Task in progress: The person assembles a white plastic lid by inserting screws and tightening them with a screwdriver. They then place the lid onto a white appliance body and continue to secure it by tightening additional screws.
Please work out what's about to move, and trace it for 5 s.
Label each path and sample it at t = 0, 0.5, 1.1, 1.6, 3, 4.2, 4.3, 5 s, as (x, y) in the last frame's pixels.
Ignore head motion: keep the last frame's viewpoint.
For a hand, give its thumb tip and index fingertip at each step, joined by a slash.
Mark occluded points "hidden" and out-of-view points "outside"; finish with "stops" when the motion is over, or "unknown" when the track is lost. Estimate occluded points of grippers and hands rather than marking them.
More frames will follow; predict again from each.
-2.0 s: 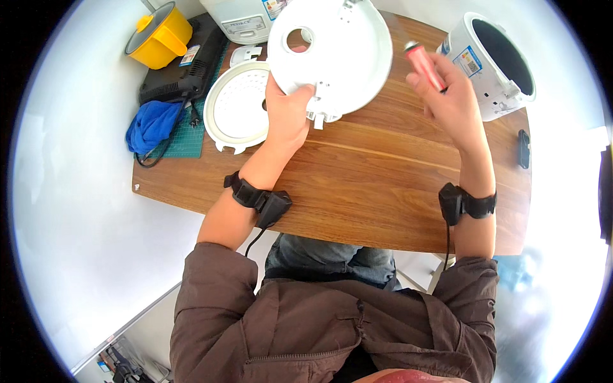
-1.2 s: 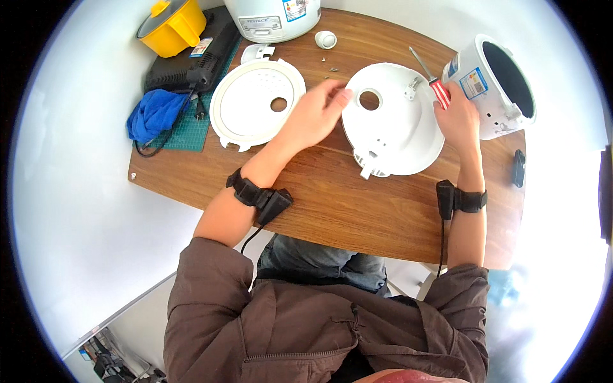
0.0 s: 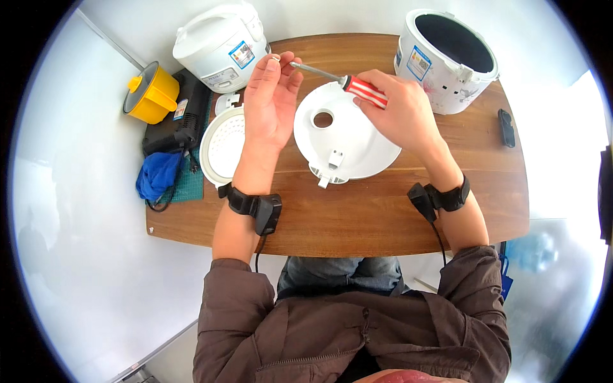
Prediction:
white round plastic lid with vent hole and latch: (347, 132) (349, 132) (349, 134) (351, 132) (331, 136) (327, 143) stops
screwdriver with stars-and-stripes handle: (352, 85) (349, 83) (347, 87) (357, 66) (359, 67) (359, 100) (357, 100) (347, 101)
small metal screw: (276, 59) (286, 54) (286, 57) hidden (303, 64) (326, 113) (327, 112) (322, 115)
left hand: (272, 64)/(277, 58) (282, 59)/(289, 54) (282, 61)/(291, 56) (293, 61)/(298, 59) (286, 116)/(297, 102) (288, 124)/(300, 111) stops
right hand: (360, 98)/(362, 84) (357, 97)/(360, 83) (350, 105)/(353, 85) (392, 68)/(386, 58) (392, 65)/(389, 58) (371, 97)/(375, 71) (370, 99)/(373, 71) (359, 96)/(357, 56)

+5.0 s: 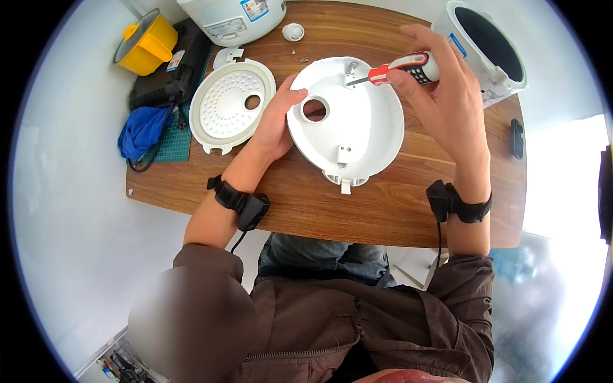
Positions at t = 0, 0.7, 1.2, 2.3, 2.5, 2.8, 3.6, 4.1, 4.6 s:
white round plastic lid with vent hole and latch: (346, 119) (319, 77) (293, 69) (285, 67) (285, 69) (286, 68) (284, 66) (284, 67) (293, 65)
screwdriver with stars-and-stripes handle: (381, 75) (366, 50) (352, 47) (350, 47) (353, 48) (352, 48) (358, 67) (359, 55) (359, 60)
small metal screw: (349, 84) (310, 44) (285, 37) (279, 37) (283, 38) (281, 37) (286, 39) stops
left hand: (305, 88)/(315, 73) (277, 94)/(265, 49) (272, 97)/(242, 51) (271, 104)/(238, 54) (277, 104)/(242, 54) (277, 104)/(243, 53) (277, 111)/(244, 60) (273, 107)/(247, 55) (273, 110)/(245, 55)
right hand: (395, 72)/(406, 29) (394, 76)/(406, 28) (397, 65)/(416, 29) (410, 58)/(410, 33) (416, 55)/(415, 30) (404, 58)/(399, 47) (378, 81)/(377, 64) (392, 83)/(400, 39) (385, 74)/(387, 63)

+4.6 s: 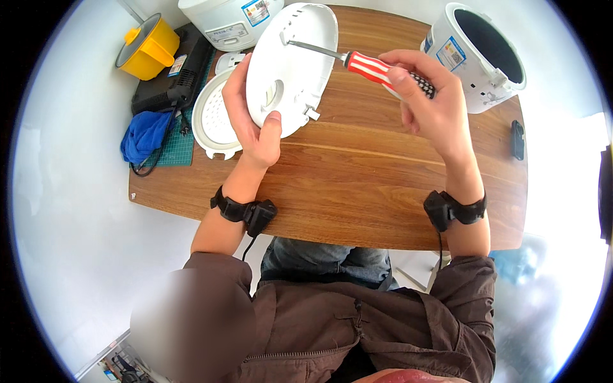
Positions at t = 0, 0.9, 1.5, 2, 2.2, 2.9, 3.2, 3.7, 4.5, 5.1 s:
white round plastic lid with vent hole and latch: (292, 69) (297, 69) (311, 69) (352, 119) (362, 122) stops
screwdriver with stars-and-stripes handle: (357, 63) (354, 73) (383, 70) (418, 29) (404, 34) (402, 35) (401, 36) (387, 46) (392, 64) (391, 61)
small metal screw: (288, 42) (289, 42) (316, 41) hidden hidden hidden hidden hidden hidden hidden
small metal screw: hidden hidden hidden (305, 66) (305, 66) (307, 49) (308, 39) (311, 20) (320, 36) (298, 21)
left hand: (274, 114)/(246, 60) (268, 116)/(243, 62) (272, 86)/(259, 57) (312, 98)/(317, 87) (317, 95)/(316, 77) (297, 67)/(300, 62) (302, 67)/(300, 66) (310, 25)/(311, 18) (315, 37)/(321, 32) (327, 47)/(327, 6)
right hand: (383, 77)/(385, 66) (371, 87)/(361, 81) (413, 78)/(393, 75) (456, 51)/(427, 34) (441, 57)/(415, 39) (430, 61)/(416, 40) (428, 61)/(415, 40) (410, 72)/(402, 53) (409, 85)/(408, 61) (410, 84)/(404, 59)

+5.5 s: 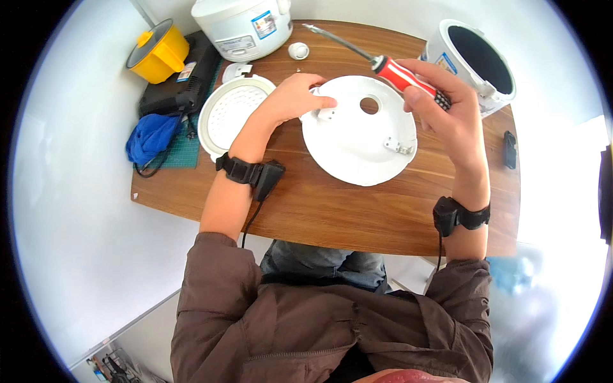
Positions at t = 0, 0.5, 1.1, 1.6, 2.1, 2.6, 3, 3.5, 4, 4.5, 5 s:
white round plastic lid with vent hole and latch: (359, 130) (347, 111) (325, 71) (335, 75) (335, 74) (338, 75) (334, 74) (324, 73) stops
screwdriver with stars-and-stripes handle: (387, 68) (379, 74) (365, 128) (362, 132) (360, 133) (360, 133) (357, 133) (351, 124) (352, 121) (354, 123) (348, 123)
small metal screw: (306, 26) (302, 35) (323, 94) (313, 95) (313, 96) (314, 96) (312, 96) (306, 93) stops
left hand: (334, 101)/(327, 86) (298, 91)/(302, 87) (294, 92)/(291, 78) (301, 105)/(290, 81) (301, 104)/(291, 81) (303, 105)/(294, 82) (303, 104)/(293, 79) (297, 102)/(283, 81) stops
right hand: (404, 91)/(399, 68) (393, 92)/(390, 73) (376, 142)/(374, 129) (372, 147)/(372, 131) (370, 149)/(370, 131) (369, 149)/(368, 132) (368, 158)/(372, 129) (375, 144)/(375, 131) (383, 137)/(379, 129) (386, 138)/(382, 131) (389, 136)/(372, 149)

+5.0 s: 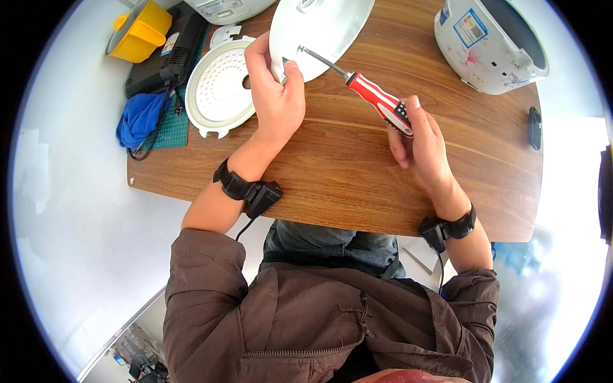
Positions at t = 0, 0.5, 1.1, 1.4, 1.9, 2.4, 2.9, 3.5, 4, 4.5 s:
white round plastic lid with vent hole and latch: (321, 23) (318, 23) (317, 22) (323, 22) (328, 23) (332, 24) (335, 24) (342, 29) (344, 29) (349, 32)
screwdriver with stars-and-stripes handle: (357, 83) (359, 75) (355, 79) (361, 80) (363, 88) (364, 91) (368, 90) (368, 100) (368, 104) (370, 106)
small metal screw: (300, 48) (298, 47) (298, 47) (302, 47) (306, 49) (309, 50) (311, 51) (319, 56) stops
left hand: (295, 63)/(275, 35) (293, 63)/(272, 35) (292, 63)/(273, 35) (299, 64)/(277, 36) (301, 65)/(281, 34) (305, 67)/(286, 33) (306, 67)/(288, 33) (311, 69)/(299, 34) (314, 70)/(305, 37) (313, 72)/(307, 37)
right hand: (407, 100)/(386, 114) (412, 97)/(400, 93) (394, 118)/(389, 121) (389, 108)/(395, 101) (377, 122)/(394, 102) (395, 114)/(383, 106) (384, 119)/(394, 85) (377, 128)/(383, 93) (391, 121)/(370, 105) (394, 121)/(367, 108)

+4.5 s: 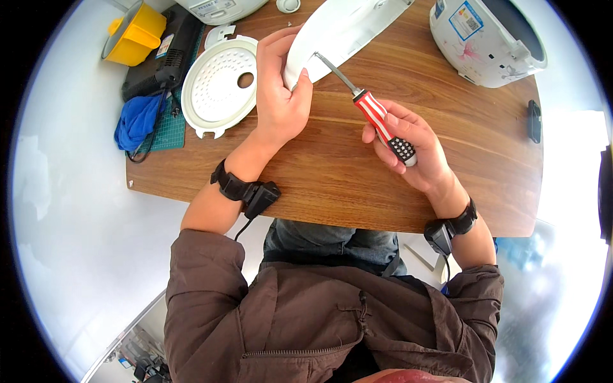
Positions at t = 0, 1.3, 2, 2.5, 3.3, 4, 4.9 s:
white round plastic lid with vent hole and latch: (342, 28) (349, 32) (347, 30) (356, 33) (343, 29) (370, 60) (366, 73)
screwdriver with stars-and-stripes handle: (365, 101) (369, 108) (367, 103) (371, 105) (370, 105) (446, 88) (438, 78)
small metal screw: (315, 54) (320, 58) (317, 56) (327, 62) hidden hidden hidden
left hand: (306, 69)/(299, 34) (310, 77)/(305, 39) (301, 72)/(298, 36) (311, 78)/(310, 39) (295, 73)/(288, 40) (336, 77)/(332, 57) (282, 26)/(282, 23)
right hand: (390, 116)/(362, 104) (389, 113)/(363, 114) (383, 121)/(370, 97) (376, 131)/(377, 92) (381, 118)/(363, 103) (422, 87)/(440, 81) (423, 84)/(431, 79)

